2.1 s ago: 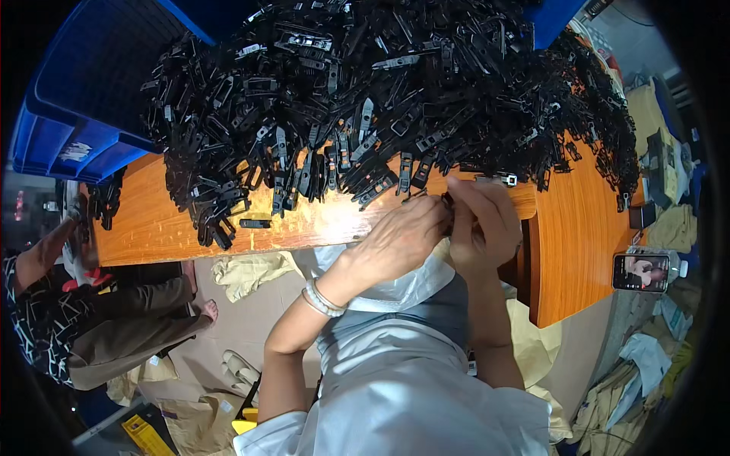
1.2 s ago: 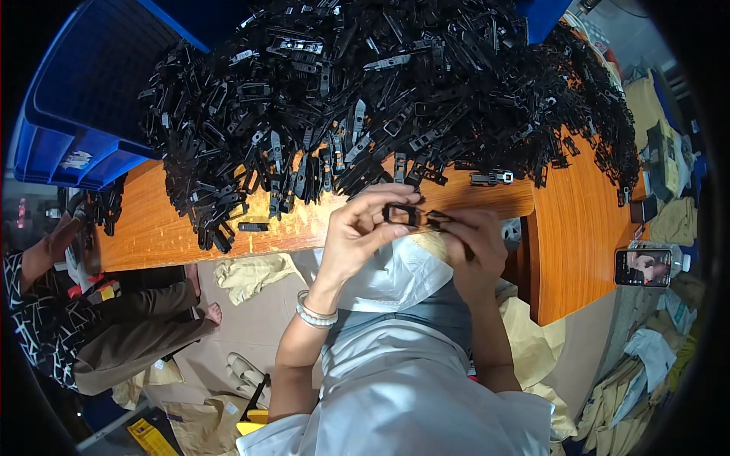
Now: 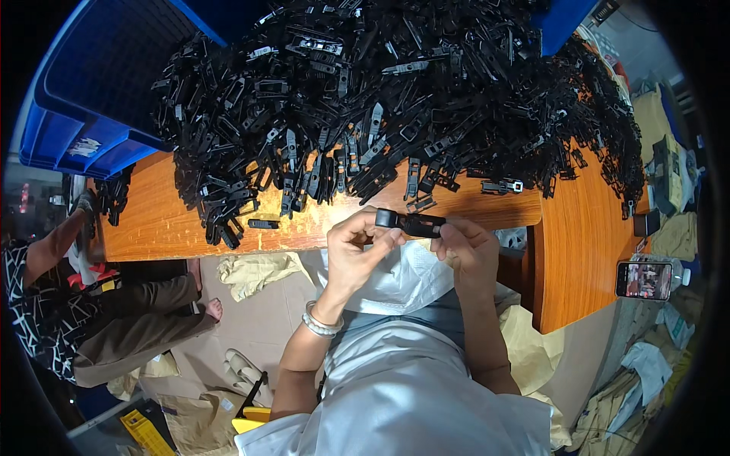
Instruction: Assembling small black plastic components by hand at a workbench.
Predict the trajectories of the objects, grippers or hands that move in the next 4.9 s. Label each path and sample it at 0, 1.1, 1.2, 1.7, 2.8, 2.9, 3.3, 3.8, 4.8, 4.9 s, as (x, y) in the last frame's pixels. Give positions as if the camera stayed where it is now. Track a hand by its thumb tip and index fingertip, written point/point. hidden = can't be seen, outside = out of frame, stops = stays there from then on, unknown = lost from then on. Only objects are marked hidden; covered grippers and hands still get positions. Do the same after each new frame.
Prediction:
black plastic clip piece: (422, 226) (431, 218) (426, 222) (429, 217) (406, 236) (408, 239) (370, 257) hidden hidden hidden
black plastic clip frame: (263, 223) (263, 223) (263, 223) (263, 223) (263, 223) (263, 223) (261, 228) (352, 230) (440, 209) (435, 213)
black slotted plastic lever: (421, 204) (421, 204) (421, 204) (421, 204) (421, 204) (421, 204) (421, 204) (409, 220) hidden hidden
black plastic clip cover: (378, 187) (378, 187) (378, 187) (378, 187) (378, 187) (378, 187) (378, 187) (378, 187) (381, 189) (387, 207)
left hand: (392, 231)/(393, 227) (418, 122)/(415, 120) (409, 102)/(403, 101) (370, 104)/(353, 102) (406, 255)/(410, 222) (406, 259)/(410, 226) (259, 237)/(257, 220) (369, 245)/(343, 211) (377, 203)/(375, 195) (382, 215)/(383, 207)
right hand: (444, 229)/(436, 230) (455, 225)/(451, 211) (452, 227)/(447, 213) (447, 223)/(442, 215) (436, 238)/(432, 209) (433, 240)/(429, 215) (412, 257)/(403, 250) (420, 231)/(418, 220) (449, 221)/(444, 214) (451, 218)/(442, 212)

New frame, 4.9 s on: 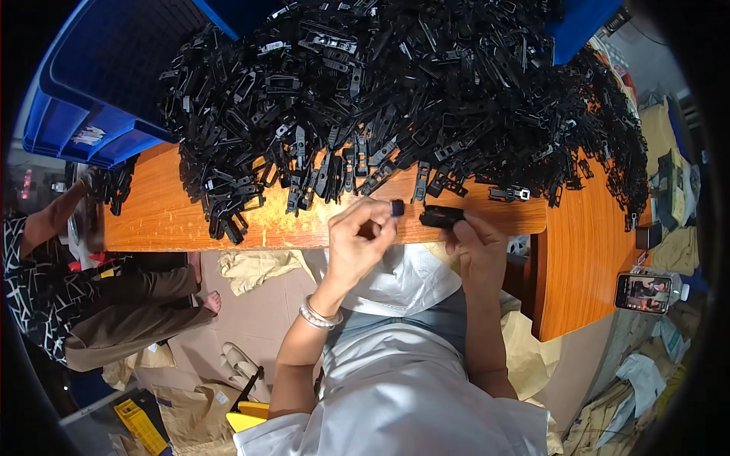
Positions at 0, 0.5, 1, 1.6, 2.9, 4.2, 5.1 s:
black plastic clip frame: (441, 217) (422, 226) (410, 231) (403, 226) (410, 223) hidden hidden
black plastic clip cover: (394, 209) (399, 228) hidden hidden hidden hidden hidden
black plastic clip frame: hidden hidden hidden hidden hidden (265, 180) (408, 233)
left hand: (388, 217)/(390, 208) (401, 239)/(408, 232) (414, 240)/(416, 235) (401, 123)/(390, 120) (400, 238)/(408, 195) (276, 186)/(267, 174) (397, 237)/(400, 224)
right hand: (457, 223)/(448, 216) (443, 230)/(433, 226) (421, 248)/(423, 231) (415, 235)/(415, 220) (430, 235)/(431, 213) (453, 210)/(451, 203) (426, 246)/(416, 242)

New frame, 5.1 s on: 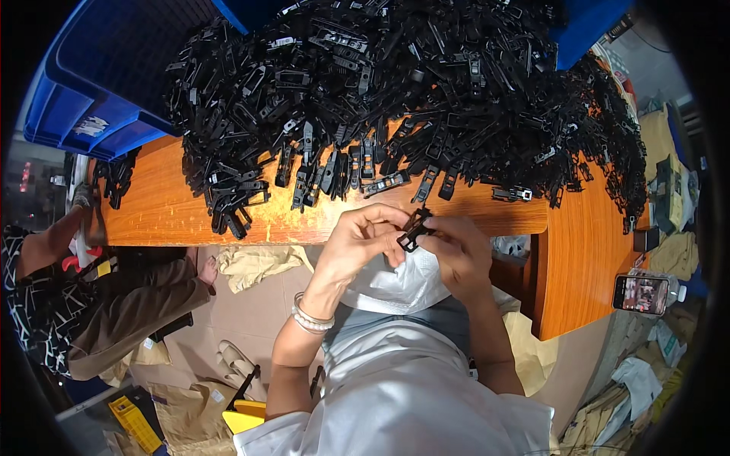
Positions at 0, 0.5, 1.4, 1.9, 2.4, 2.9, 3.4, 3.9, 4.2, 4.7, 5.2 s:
black plastic clip frame: (413, 230) (405, 236) (431, 210) (403, 222) (413, 217) (429, 208) (431, 207) (407, 225) (411, 222) (409, 231) (383, 259)
long black plastic clip arm: hidden hidden hidden hidden hidden (357, 85) (339, 130) (409, 197) (406, 207) hidden hidden
left hand: (401, 234)/(405, 222) (391, 223)/(411, 214) (287, 186)/(283, 182) (389, 222)/(394, 234) (411, 213)/(416, 228) (366, 99)/(360, 100) (341, 131)/(338, 133) (389, 202)/(402, 190) (406, 231)/(408, 211) (407, 250)/(405, 221) (287, 169)/(288, 158)
right hand: (431, 244)/(422, 239) (427, 238)/(419, 238) (437, 227)/(437, 217) (421, 233)/(420, 226) (429, 226)/(430, 216) (449, 212)/(448, 205) (450, 212)/(448, 203) (433, 219)/(428, 211) (431, 224)/(434, 216) (436, 233)/(433, 209) (416, 258)/(407, 247)

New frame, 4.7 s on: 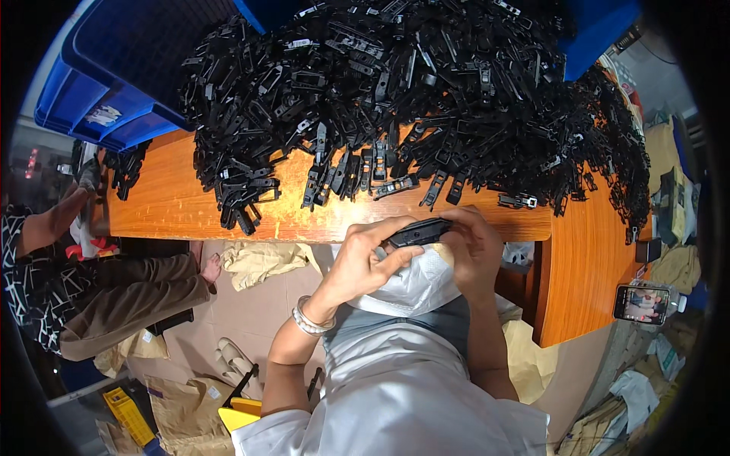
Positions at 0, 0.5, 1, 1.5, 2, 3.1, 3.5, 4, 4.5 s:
black plastic clip frame: (417, 234) (391, 260) hidden hidden hidden hidden hidden hidden hidden
black plastic clip frame: hidden hidden (302, 163) (334, 182) (425, 231) (426, 236) (425, 241) (460, 229) (442, 224)
black plastic clip cover: (395, 186) (395, 186) (395, 186) (395, 186) (395, 186) (395, 186) (395, 186) (400, 186) (417, 216)
left hand: (415, 252)/(415, 223) (301, 168)/(302, 157) (303, 167)/(302, 158) (334, 182)/(322, 174) (424, 245)/(421, 219) (418, 222)/(430, 216) (419, 227)/(434, 221) (403, 203)/(401, 194) (411, 227)/(416, 211)
right hand: (444, 237)/(442, 212) (424, 261)/(415, 250) (421, 262)/(415, 254) (462, 211)/(463, 205) (490, 187)/(490, 176) (449, 253)/(437, 244) (447, 258)/(434, 248) (464, 244)/(469, 231) (464, 229)/(453, 229)

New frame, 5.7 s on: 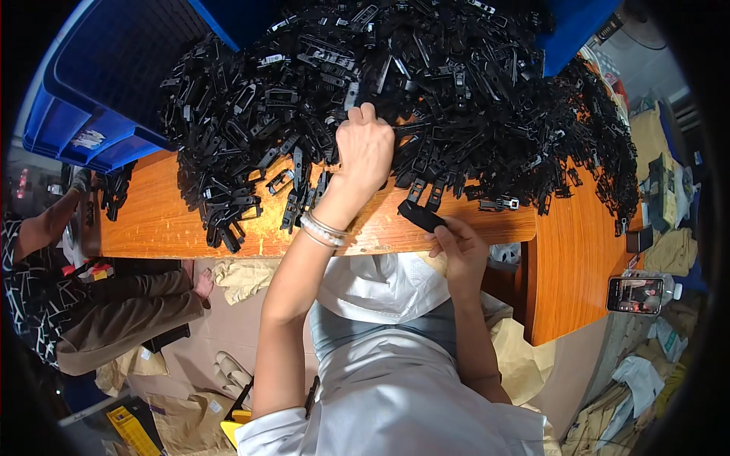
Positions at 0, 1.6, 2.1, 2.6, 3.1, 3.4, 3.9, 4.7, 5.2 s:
black plastic clip frame: (422, 217) (416, 236) (411, 239) (389, 257) (391, 259) (389, 256) (387, 260) hidden hidden
black plastic clip frame: (279, 181) (279, 181) (279, 181) (279, 181) (279, 181) (279, 181) (283, 179) (337, 203) (402, 237)
black slotted plastic lever: hidden hidden hidden hidden hidden hidden hidden (465, 201) (453, 217)
long black plastic clip arm: (363, 108) (408, 222) (374, 227) (385, 242) hidden hidden hidden hidden hidden
left hand: (377, 135)/(374, 131) (381, 243)/(398, 207) (375, 226)/(385, 217) (389, 273)/(384, 237) (392, 280)/(396, 245) (388, 276)/(389, 248) (282, 188)/(281, 183) (339, 213)/(337, 185) (403, 250)/(403, 222)
right hand: (438, 228)/(436, 218) (437, 237)/(432, 220) (430, 241)/(421, 228) (415, 257)/(412, 231) (412, 266)/(409, 242) (410, 264)/(405, 242) (412, 264)/(404, 245) (477, 218)/(483, 207) (457, 230)/(462, 217)

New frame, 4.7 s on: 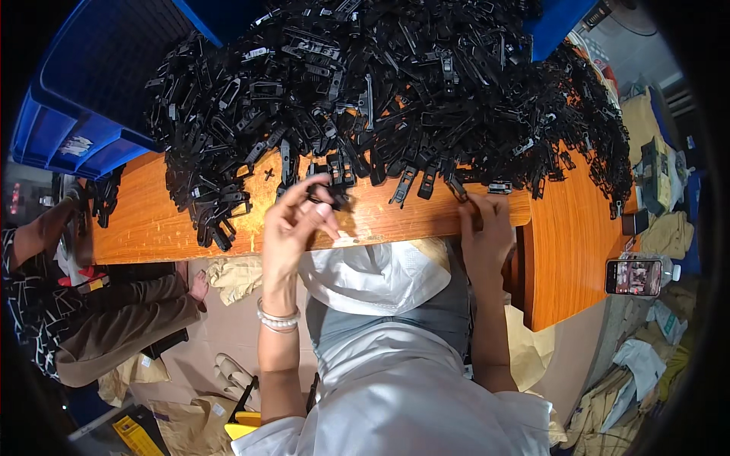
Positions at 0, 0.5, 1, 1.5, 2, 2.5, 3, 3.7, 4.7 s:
black plastic clip frame: (325, 196) (393, 227) (397, 231) (419, 229) (455, 204) (421, 213) (416, 222) (438, 202) (407, 222)
black plastic clip cover: (403, 186) (403, 186) (403, 186) (403, 186) (397, 187) (399, 208) hidden hidden hidden
black slotted plastic lever: (456, 188) (444, 204) (415, 229) hidden hidden hidden hidden hidden hidden
left hand: (328, 206)/(325, 177) (396, 240)/(394, 212) (401, 247)/(400, 217) (405, 234)/(409, 216) (395, 197)/(381, 185) (387, 197)/(412, 199) (427, 227)/(427, 229) (407, 99)/(401, 90) (392, 236)/(390, 197)
right hand: (470, 204)/(475, 193) (450, 217)/(454, 204) (420, 243)/(417, 238) (432, 245)/(432, 233) (463, 219)/(463, 211) (436, 223)/(435, 219) (434, 231)/(437, 215) (454, 212)/(453, 200) (430, 227)/(431, 205)

